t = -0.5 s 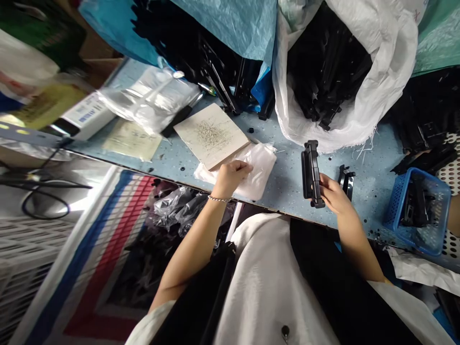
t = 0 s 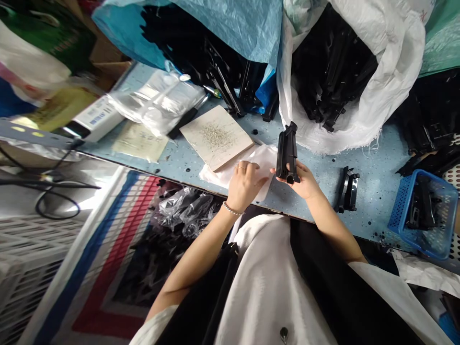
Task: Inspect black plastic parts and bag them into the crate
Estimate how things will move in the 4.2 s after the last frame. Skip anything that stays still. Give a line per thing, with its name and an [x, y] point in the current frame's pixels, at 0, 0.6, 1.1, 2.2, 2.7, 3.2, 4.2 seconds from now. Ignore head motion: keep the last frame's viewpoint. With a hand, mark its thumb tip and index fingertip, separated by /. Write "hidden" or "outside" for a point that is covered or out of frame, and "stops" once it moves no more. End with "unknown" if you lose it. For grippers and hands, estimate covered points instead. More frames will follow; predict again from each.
long black plastic part: [288, 153] [290, 154] [285, 155] [271, 173] [159, 208] hidden hidden
long black plastic part: [348, 190] [348, 190] [348, 190] [348, 190] [348, 190] [337, 187] [290, 175]
small clear plastic bag: hidden hidden [252, 172] [264, 169] [149, 194] hidden hidden
left hand: [259, 172]/[257, 171] [260, 172]/[259, 172] [257, 171]/[252, 174] [265, 197]/[282, 181] [173, 204]/[171, 203] [214, 195]/[212, 200] [239, 171]/[252, 162]
right hand: [286, 163]/[285, 165] [288, 164]/[285, 166] [285, 163]/[283, 167] [270, 180]/[274, 185] [318, 188]/[312, 180] [338, 198]/[338, 198] [287, 186]/[282, 189]

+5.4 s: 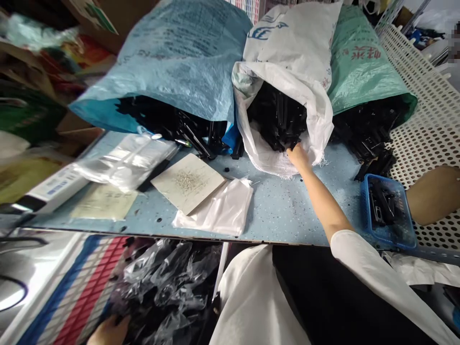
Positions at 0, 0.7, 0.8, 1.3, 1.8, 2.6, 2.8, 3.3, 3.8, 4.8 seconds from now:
long black plastic part: hidden [283, 203] [284, 204] [279, 212] [280, 214] [289, 203] [297, 202] stops
long black plastic part: hidden hidden hidden hidden hidden hidden [272, 139] [271, 190] [264, 184] [286, 204]
left hand: [143, 306]/[139, 282] [276, 200]/[273, 185] [281, 208]/[271, 182] [278, 206]/[277, 194] unknown
right hand: [290, 148]/[294, 147] [285, 195]/[288, 198] [282, 192]/[285, 204] [277, 202]/[289, 209] [282, 193]/[284, 207] [278, 150]/[280, 148] [277, 152]/[277, 154] [276, 171]/[280, 175] [267, 211]/[275, 213] [276, 173]/[280, 178]

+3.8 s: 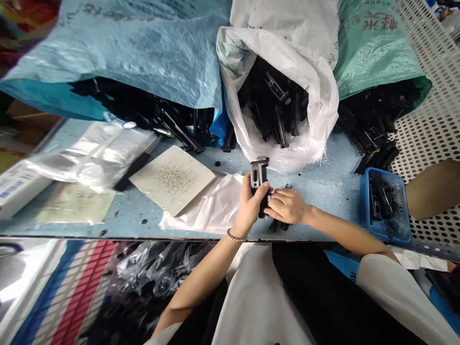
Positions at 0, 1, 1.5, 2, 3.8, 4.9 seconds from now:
long black plastic part: [260, 184] [290, 213] stops
long black plastic part: hidden [271, 202] [253, 185] [277, 212] stops
long black plastic part: hidden hidden hidden [287, 124] [258, 204] [258, 204]
long black plastic part: hidden hidden hidden hidden [284, 144] [271, 222]
right hand: [263, 211]/[273, 212] [273, 172]/[278, 175] [259, 202]/[263, 202] [293, 151]/[288, 150] [287, 148]/[284, 147] [282, 195]/[283, 205]

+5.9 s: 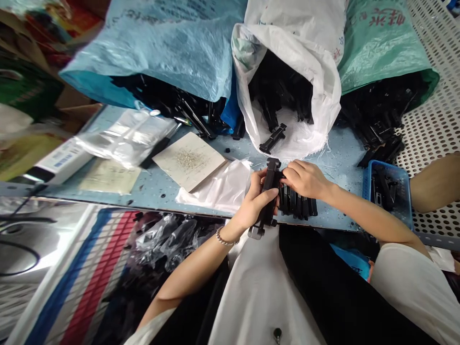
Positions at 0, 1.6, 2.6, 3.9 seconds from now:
long black plastic part: [267, 196] hidden [256, 165] [237, 187]
right hand: [277, 179]/[287, 183] [292, 190]/[289, 179] [257, 179]/[252, 182] [249, 185]/[237, 205]

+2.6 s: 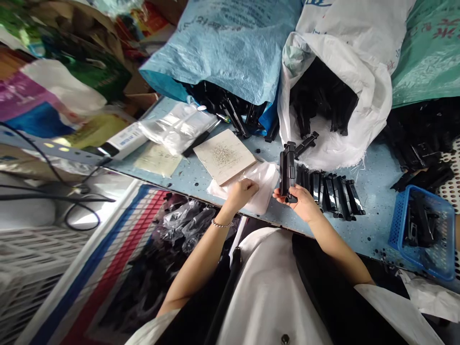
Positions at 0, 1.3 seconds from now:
long black plastic part: [288, 172] [265, 190]
left hand: [258, 186]/[254, 192] [241, 187]/[248, 165]
right hand: [288, 187]/[281, 188] [276, 190]/[263, 208]

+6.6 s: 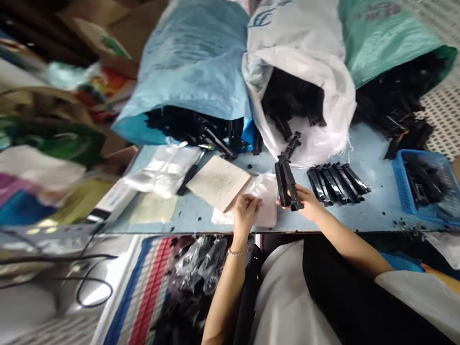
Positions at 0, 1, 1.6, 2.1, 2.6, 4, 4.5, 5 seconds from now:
long black plastic part: [319, 185] [319, 185] [319, 185] [320, 184] [304, 207] [279, 209] [265, 193] hidden
long black plastic part: [287, 184] [272, 209] [270, 203] hidden hidden hidden hidden hidden
small clear plastic bag: [262, 196] [256, 204] [266, 200] hidden hidden hidden hidden hidden
left hand: [258, 197]/[253, 199] [265, 225]/[274, 209] [289, 238]/[295, 220] [199, 291]/[189, 305] [265, 198]/[266, 201] [246, 203]/[251, 183] [272, 222]/[279, 207] [199, 257]/[202, 263]
right hand: [286, 191]/[283, 192] [275, 211]/[275, 215] [281, 220]/[276, 205] [326, 181]/[312, 174] [309, 193]/[306, 195] [284, 211]/[282, 225] [274, 216]/[271, 211] [336, 175]/[320, 169]

